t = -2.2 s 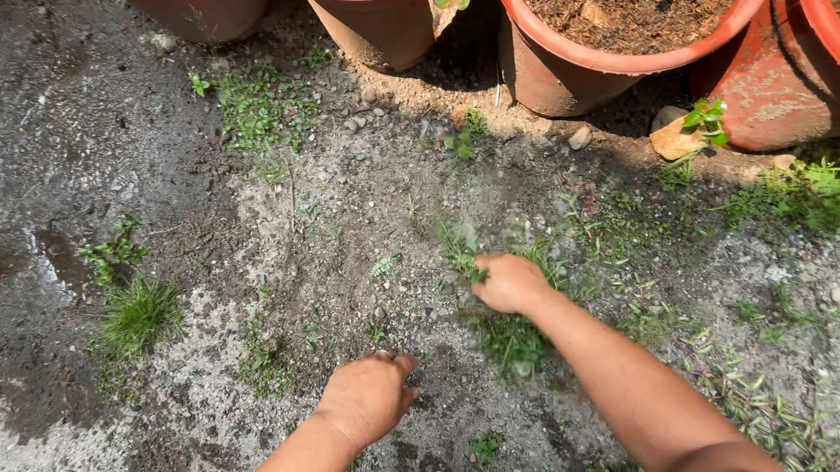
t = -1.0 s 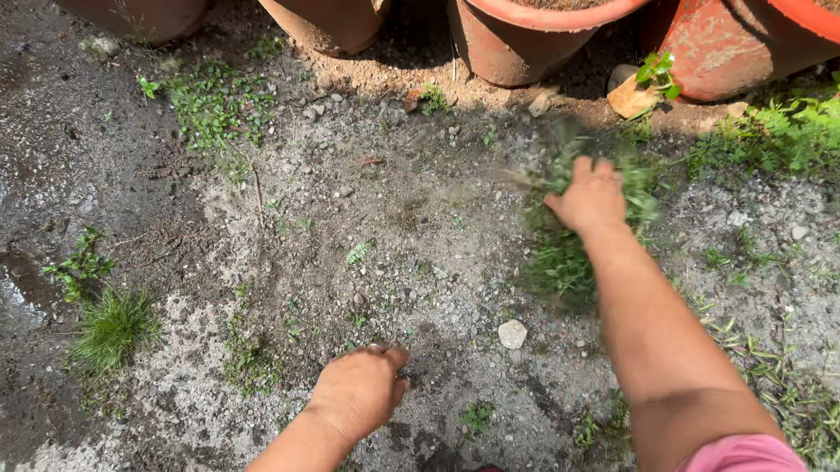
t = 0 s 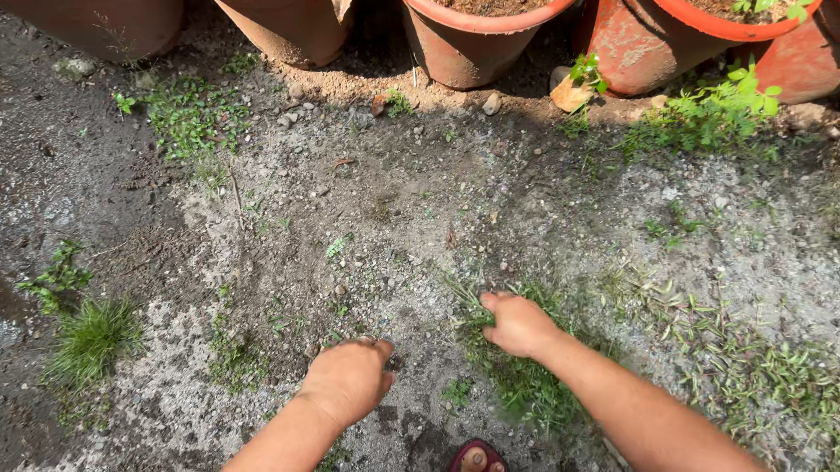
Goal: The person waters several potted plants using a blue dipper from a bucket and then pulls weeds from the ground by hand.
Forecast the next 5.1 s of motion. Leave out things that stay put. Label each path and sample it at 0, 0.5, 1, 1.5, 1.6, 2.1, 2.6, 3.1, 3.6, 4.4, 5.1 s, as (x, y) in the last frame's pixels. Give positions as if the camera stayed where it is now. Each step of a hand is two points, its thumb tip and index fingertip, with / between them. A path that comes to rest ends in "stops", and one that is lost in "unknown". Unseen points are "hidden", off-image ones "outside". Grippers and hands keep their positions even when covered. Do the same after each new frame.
large bunch of green weeds: (525, 367) (406, 339) (334, 330) outside outside hidden hidden hidden hidden hidden hidden
left hand: (389, 378)/(380, 361) (334, 379)/(332, 375) (285, 388)/(285, 370) outside/(64, 455) outside unknown
right hand: (486, 331)/(482, 294) (384, 311)/(364, 289) (377, 331)/(341, 330) (242, 421)/(249, 346) (200, 471)/(215, 379) outside/(8, 466) unknown

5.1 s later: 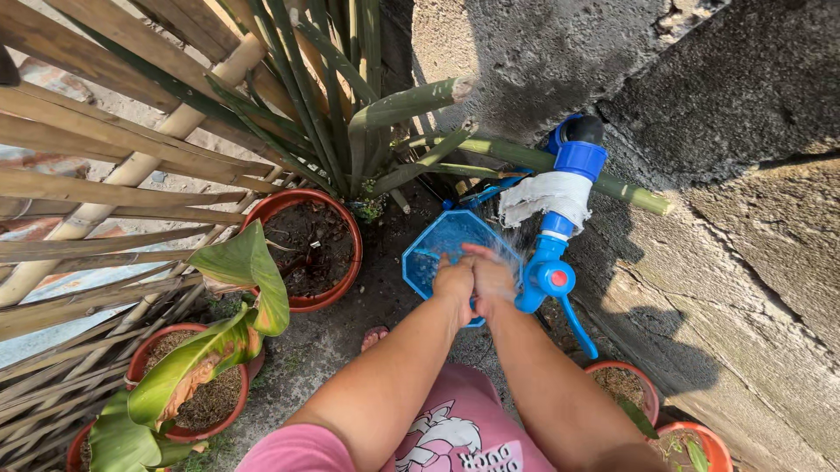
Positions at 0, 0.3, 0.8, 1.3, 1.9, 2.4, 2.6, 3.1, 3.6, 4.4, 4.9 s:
blue tap handle: (575, 321) (575, 321) (563, 309) (585, 287) (596, 296) stops
blue plastic dipper: (430, 261) (430, 261) (430, 261) (430, 261) (430, 261) (430, 261) (430, 261) (430, 261) (454, 273) (463, 260) (463, 298)
left hand: (471, 256)/(444, 253) (478, 253)/(494, 259) (499, 263)/(506, 259) (511, 258)/(515, 261) (506, 258)/(509, 261) (514, 268)/(521, 274) (501, 264)/(507, 274) (370, 315)/(372, 298) (327, 336)/(321, 318) (319, 326)/(324, 322) (355, 376)/(363, 366)
right hand: (473, 259)/(467, 248) (507, 263)/(507, 267) (570, 318)/(578, 266) (565, 295)/(559, 256) (502, 269)/(499, 260) (517, 276)/(511, 271) (518, 280)/(514, 272) (518, 277)/(510, 260) (460, 257)/(459, 254) (453, 264)/(453, 270) (423, 332)/(430, 339)

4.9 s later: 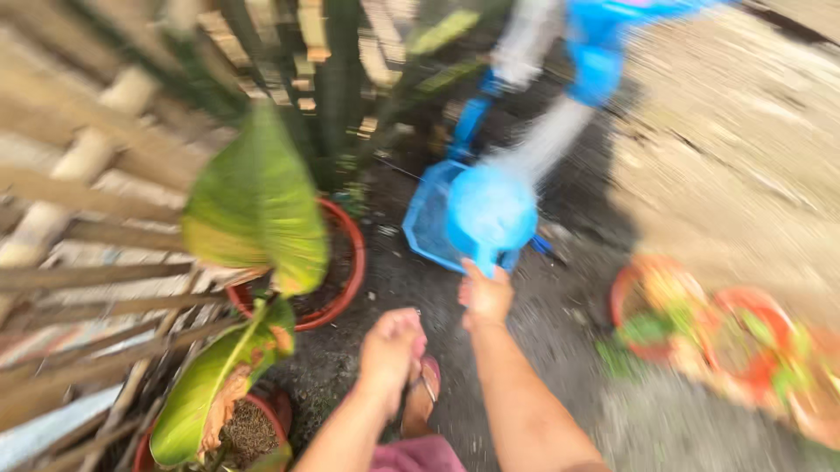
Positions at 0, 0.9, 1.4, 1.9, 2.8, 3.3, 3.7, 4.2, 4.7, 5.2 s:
blue plastic dipper: (491, 214) outside outside outside outside outside outside outside outside outside
left hand: (414, 327)/(418, 316) outside outside outside outside outside outside outside outside outside
right hand: (465, 262)/(475, 267) outside outside outside outside outside outside outside outside outside

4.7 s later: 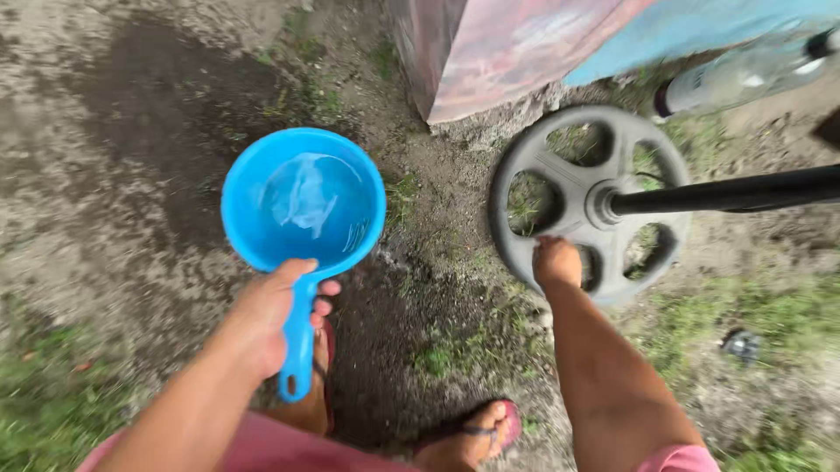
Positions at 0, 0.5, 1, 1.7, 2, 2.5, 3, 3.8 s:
blue plastic dipper: (303, 205) (354, 162) (385, 155) (409, 158) (411, 157) (426, 168) (433, 174) (429, 175)
small clump of grassy weeds: (528, 203) (530, 199) (523, 195) (439, 235) (451, 243) (483, 283) (506, 283) (547, 262)
left hand: (314, 264)/(324, 272) (357, 211)/(368, 228) (385, 207)/(389, 218) (394, 199)/(397, 209) (399, 197)/(401, 207) (411, 209)/(412, 217) (414, 216)/(414, 223) (410, 217)/(412, 227)
right hand: (538, 248)/(538, 237) (539, 200)/(542, 199) (535, 195)/(538, 193) (449, 236)/(450, 229) (455, 253)/(465, 246) (477, 289)/(484, 285) (501, 285)/(504, 294) (553, 268)/(555, 264)

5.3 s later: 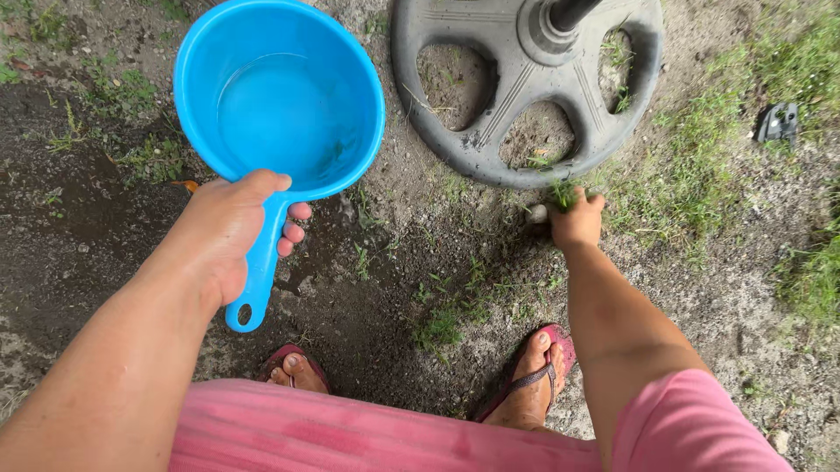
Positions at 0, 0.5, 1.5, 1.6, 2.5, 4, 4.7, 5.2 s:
blue plastic dipper: (280, 101) (307, 107) (324, 121) (322, 121) (308, 121) (351, 166) (515, 235) (567, 239)
small clump of grassy weeds: (563, 195) (561, 238) (416, 329) (410, 322) (447, 323) hidden hidden hidden
small tuft of green weeds: hidden hidden hidden hidden hidden (490, 208) (591, 192) (665, 202)
left hand: (284, 178)/(296, 190) (306, 180)/(316, 192) (318, 187)/(330, 199) (317, 185)/(328, 202) (303, 186)/(317, 202) (326, 231)/(333, 252) (488, 270)/(481, 287) (539, 267)/(531, 278)
right hand: (550, 206)/(576, 188) (563, 255)/(566, 244) (441, 351)/(405, 351) (422, 344)/(414, 338) (473, 325)/(461, 321) (509, 200)/(517, 213) (614, 192)/(606, 194) (667, 204)/(677, 197)

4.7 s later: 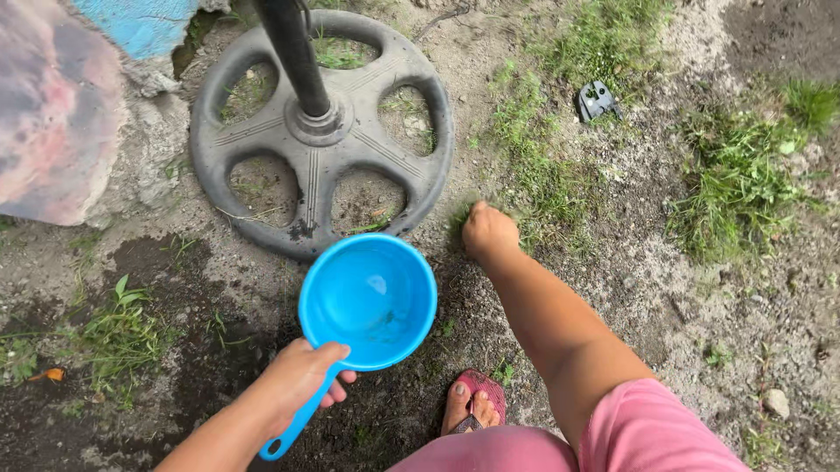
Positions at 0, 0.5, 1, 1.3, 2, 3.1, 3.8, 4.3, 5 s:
blue plastic dipper: (367, 302) (433, 283) (456, 271) (459, 272) (459, 272) (458, 270) (459, 269) (465, 271) (466, 267)
small tuft of green weeds: (462, 223) (534, 205) (544, 194) (514, 214) (535, 203) (541, 230) (553, 219) (513, 209) (502, 125)
left hand: (343, 350)/(350, 368) (408, 323)/(412, 335) (435, 304)/(433, 315) (440, 294)/(437, 310) (439, 296)/(433, 308) (441, 297)/(435, 310) (441, 296)/(435, 309) (448, 298)/(441, 310) (443, 292)/(441, 300)
right hand: (479, 215)/(480, 218) (534, 206)/(544, 196) (551, 209)/(560, 203) (522, 224)/(530, 217) (533, 214)/(544, 197) (545, 237)/(555, 230) (552, 223)/(568, 213) (513, 219)/(524, 199) (508, 127)/(525, 112)

